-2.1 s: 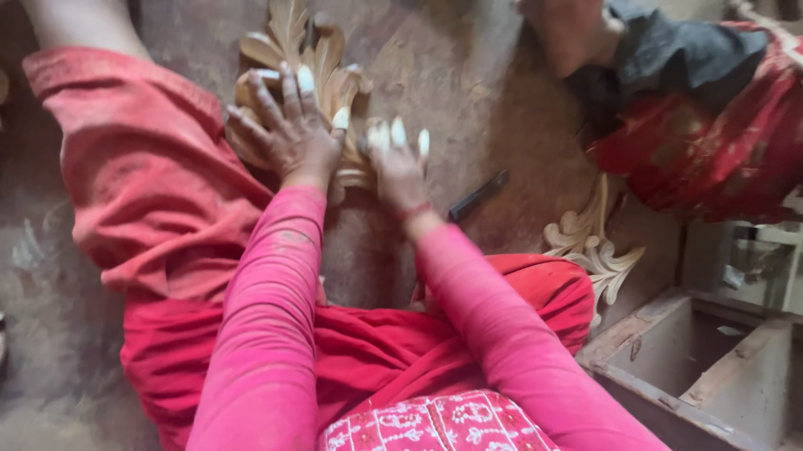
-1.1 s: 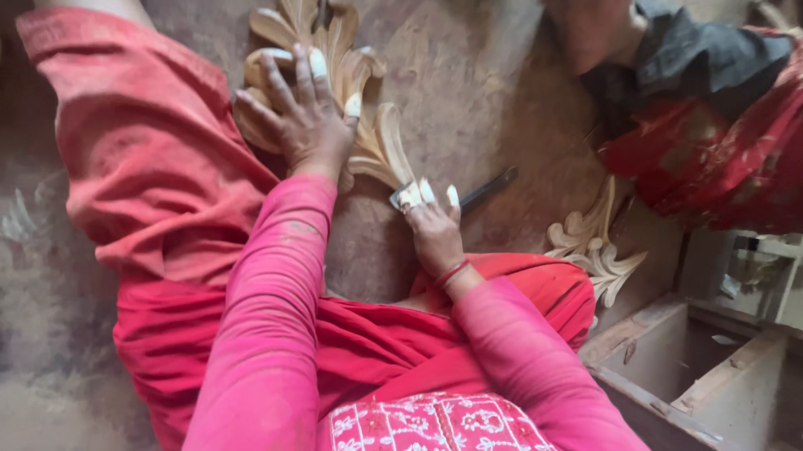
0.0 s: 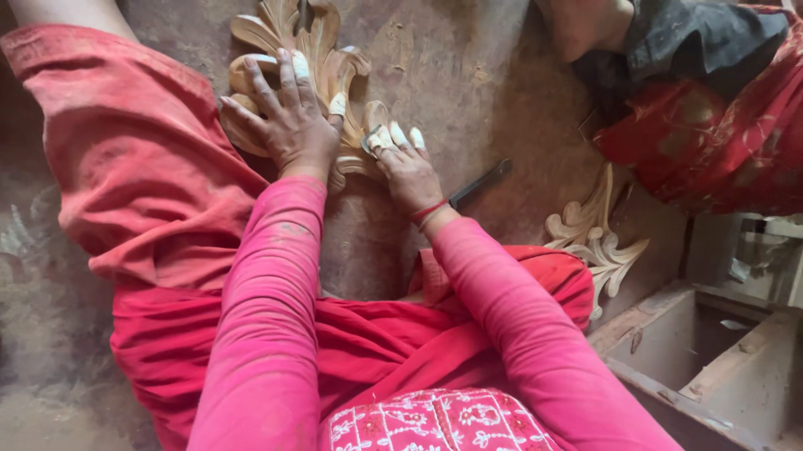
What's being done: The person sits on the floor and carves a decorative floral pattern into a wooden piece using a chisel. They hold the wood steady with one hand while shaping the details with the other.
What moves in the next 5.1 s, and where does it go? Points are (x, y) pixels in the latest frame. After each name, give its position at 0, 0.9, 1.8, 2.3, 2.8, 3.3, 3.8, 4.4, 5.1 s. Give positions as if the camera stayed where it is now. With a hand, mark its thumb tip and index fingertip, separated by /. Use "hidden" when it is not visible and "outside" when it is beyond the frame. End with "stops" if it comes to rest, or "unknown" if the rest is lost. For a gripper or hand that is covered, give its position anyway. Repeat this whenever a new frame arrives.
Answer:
carved wooden leaf ornament: (314, 85) (326, 81) (318, 85) (312, 85) (305, 97) (312, 93) (306, 97) (302, 103) (311, 106)
small dark sandpaper piece: (374, 144) (402, 176) (407, 167) (412, 191) (363, 169) (396, 178) (402, 195) (407, 177) (408, 177)
left hand: (339, 105)/(296, 52) (350, 89)/(305, 42) (374, 158)/(361, 94) (329, 122)/(319, 92) (319, 112)/(304, 72) (314, 106)/(301, 71) (309, 105)/(295, 68) (302, 109)/(284, 73) (306, 116)/(291, 90)
right hand: (387, 174)/(379, 156) (407, 183)/(395, 166) (408, 196)/(404, 183) (420, 211)/(413, 194) (386, 194)/(363, 174) (401, 203)/(376, 183) (409, 209)/(387, 194) (409, 187)/(425, 176) (386, 189)/(409, 172)

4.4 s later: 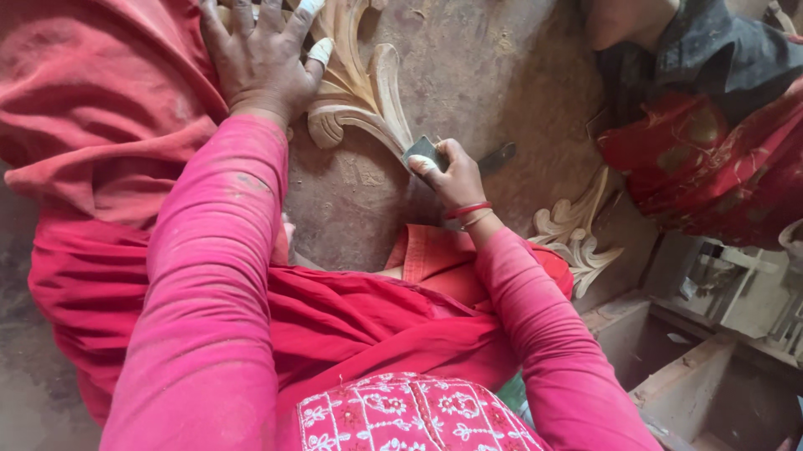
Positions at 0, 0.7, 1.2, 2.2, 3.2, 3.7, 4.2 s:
carved wooden leaf ornament: (326, 40) (335, 47) (345, 48) (353, 40) (347, 36) (343, 52) (348, 47)
small dark sandpaper piece: (420, 153) (422, 153) (384, 115) (408, 118) (396, 105) (405, 151) (380, 105)
left hand: (325, 47)/outside (327, 56)/(315, 20) (330, 52)/(326, 10) (339, 55)/(339, 16) (339, 41)/outside (335, 47)/(339, 6) (336, 50)/(338, 12)
right hand: (421, 164)/(439, 156) (397, 161)/(424, 148) (380, 140)/(410, 127) (375, 132)/(407, 126) (382, 115)/(406, 100) (392, 169)/(409, 135) (369, 129)/(374, 101)

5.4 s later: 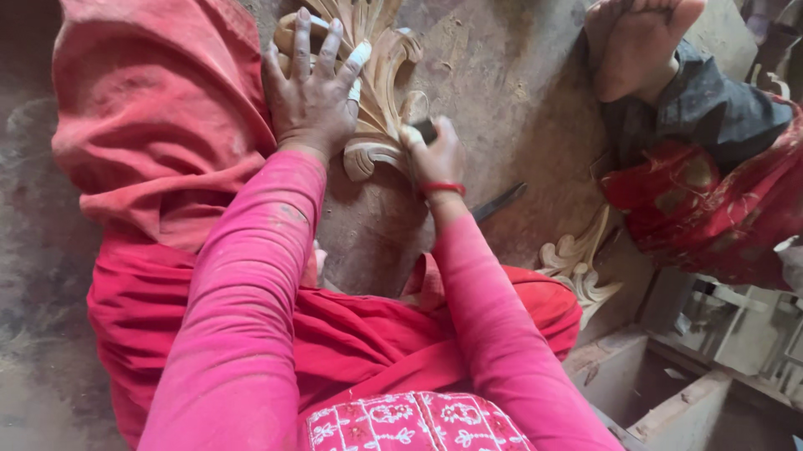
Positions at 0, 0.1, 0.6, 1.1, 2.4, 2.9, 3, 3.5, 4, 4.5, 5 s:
carved wooden leaf ornament: (364, 80) (367, 79) (362, 79) (364, 83) (367, 82) (367, 81) (366, 79) (363, 80) (358, 80) (352, 69) (373, 75)
small dark sandpaper piece: (423, 130) (421, 112) (421, 112) (423, 111) (425, 115) (429, 101) (443, 124) (409, 165) (392, 154) (421, 168) (392, 161)
left hand: (358, 83)/(362, 55) (358, 79)/(364, 48) (355, 86)/(365, 49) (357, 85)/(366, 52) (352, 96)/(369, 59) (358, 95)/(371, 51) (358, 95)/(369, 54) (345, 91)/(361, 54) (345, 89)/(359, 49) (322, 53)/(308, 11) (355, 54)/(346, 7)
right hand: (405, 131)/(425, 136) (408, 120)/(428, 126) (404, 111)/(418, 115) (406, 102)/(420, 108) (410, 126)/(427, 134) (424, 109)/(432, 107) (426, 119)/(441, 108) (408, 194)/(415, 170) (393, 159)/(388, 138) (426, 182)/(417, 162) (409, 192)/(386, 171)

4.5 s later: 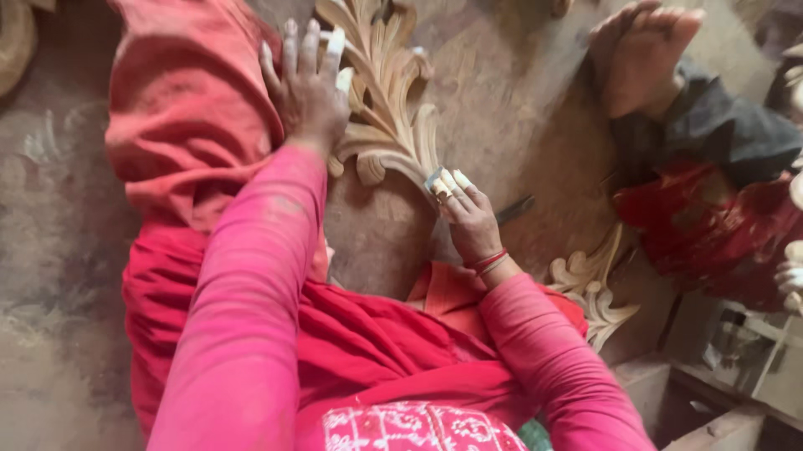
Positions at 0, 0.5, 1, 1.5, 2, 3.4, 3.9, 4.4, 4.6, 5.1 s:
carved wooden leaf ornament: (374, 93) (394, 98) (393, 96) (391, 91) (387, 101) (394, 110) (392, 107) (399, 109) stops
small dark sandpaper piece: (435, 184) (409, 177) (380, 174) (369, 158) (379, 181) (420, 181) (424, 169) (416, 164) (374, 150) (411, 167)
left hand: (348, 78)/(337, 41) (378, 79)/(372, 37) (373, 75)/(370, 36) (366, 77)/(360, 39) (370, 69)/(365, 30) (375, 81)/(374, 46) (377, 82)/(375, 48) (377, 86)/(379, 52) (372, 100)/(382, 57) (369, 94)/(381, 51)
right hand: (440, 198)/(432, 178) (423, 207)/(403, 187) (376, 202)/(358, 174) (368, 202)/(357, 173) (370, 206)/(355, 181) (417, 195)/(431, 165) (414, 173)/(430, 165) (388, 166)/(403, 153) (382, 163)/(394, 154) (389, 172)/(401, 158)

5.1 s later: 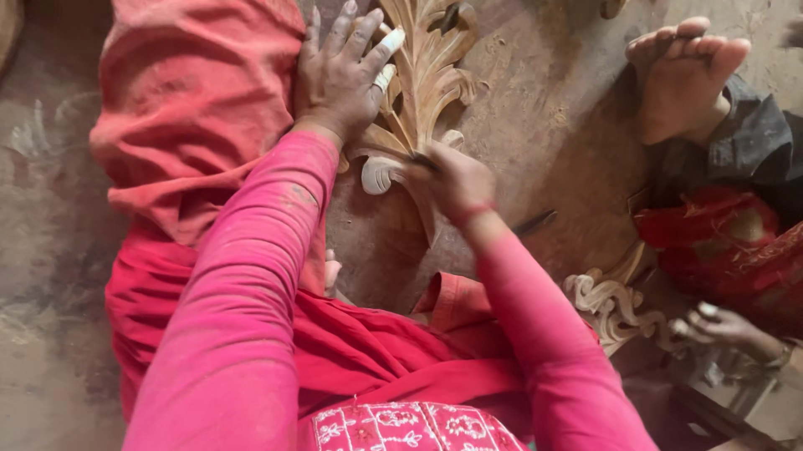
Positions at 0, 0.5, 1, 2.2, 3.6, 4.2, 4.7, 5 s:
carved wooden leaf ornament: (415, 95) (412, 92) (414, 96) (414, 91) (423, 99) (425, 93) (430, 97) (433, 96)
small dark sandpaper piece: (423, 160) (391, 173) (367, 163) (411, 173) (426, 158) (368, 140) (410, 146) (382, 128)
left hand: (383, 76)/(401, 27) (386, 69)/(395, 29) (389, 70)/(399, 31) (387, 66)/(400, 27) (389, 78)/(404, 28) (394, 85)/(412, 34) (398, 87)/(415, 32) (399, 83)/(420, 27)
right hand: (398, 164)/(412, 150) (394, 177)/(389, 164) (391, 189)/(383, 175) (406, 184)/(406, 178) (391, 164)/(414, 154) (378, 150)/(394, 130) (380, 164)/(405, 151) (371, 146)/(392, 128)

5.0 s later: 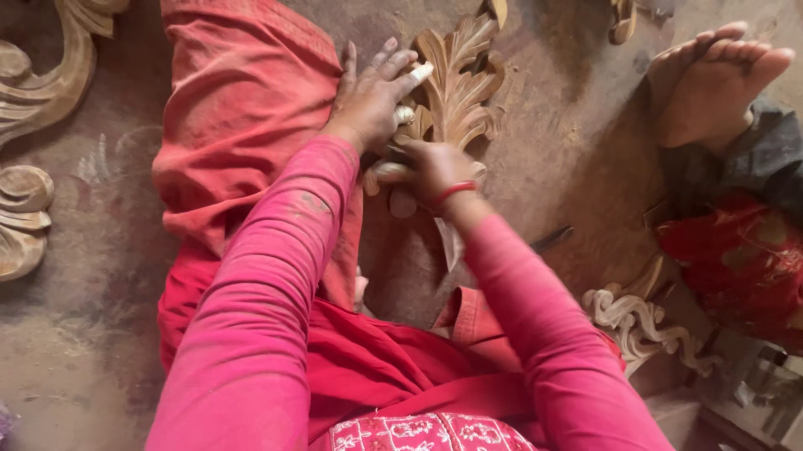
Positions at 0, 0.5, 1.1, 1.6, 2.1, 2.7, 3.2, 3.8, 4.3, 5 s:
carved wooden leaf ornament: (442, 123) (437, 128) (442, 133) (454, 133) (450, 145) (450, 136) (446, 140) (437, 145) (441, 153) (437, 157)
small dark sandpaper piece: (397, 153) (445, 181) (458, 215) (415, 167) (421, 164) (436, 178) (442, 193) (443, 185) stops
left hand: (410, 112)/(428, 62) (411, 117)/(428, 67) (397, 187)/(356, 111) (397, 206)/(363, 118) (398, 207)/(367, 121) (397, 198)/(368, 118) (405, 197)/(370, 114) (402, 126)/(376, 82) (393, 132)/(391, 89) (398, 128)/(394, 90)
right hand: (387, 170)/(406, 153) (417, 191)/(440, 182) (445, 232)/(461, 198) (411, 199)/(413, 172) (417, 198)/(406, 175) (421, 197)/(414, 172) (437, 203)/(459, 180) (434, 185)/(451, 186) (422, 172)/(439, 170) (429, 167)/(445, 167)

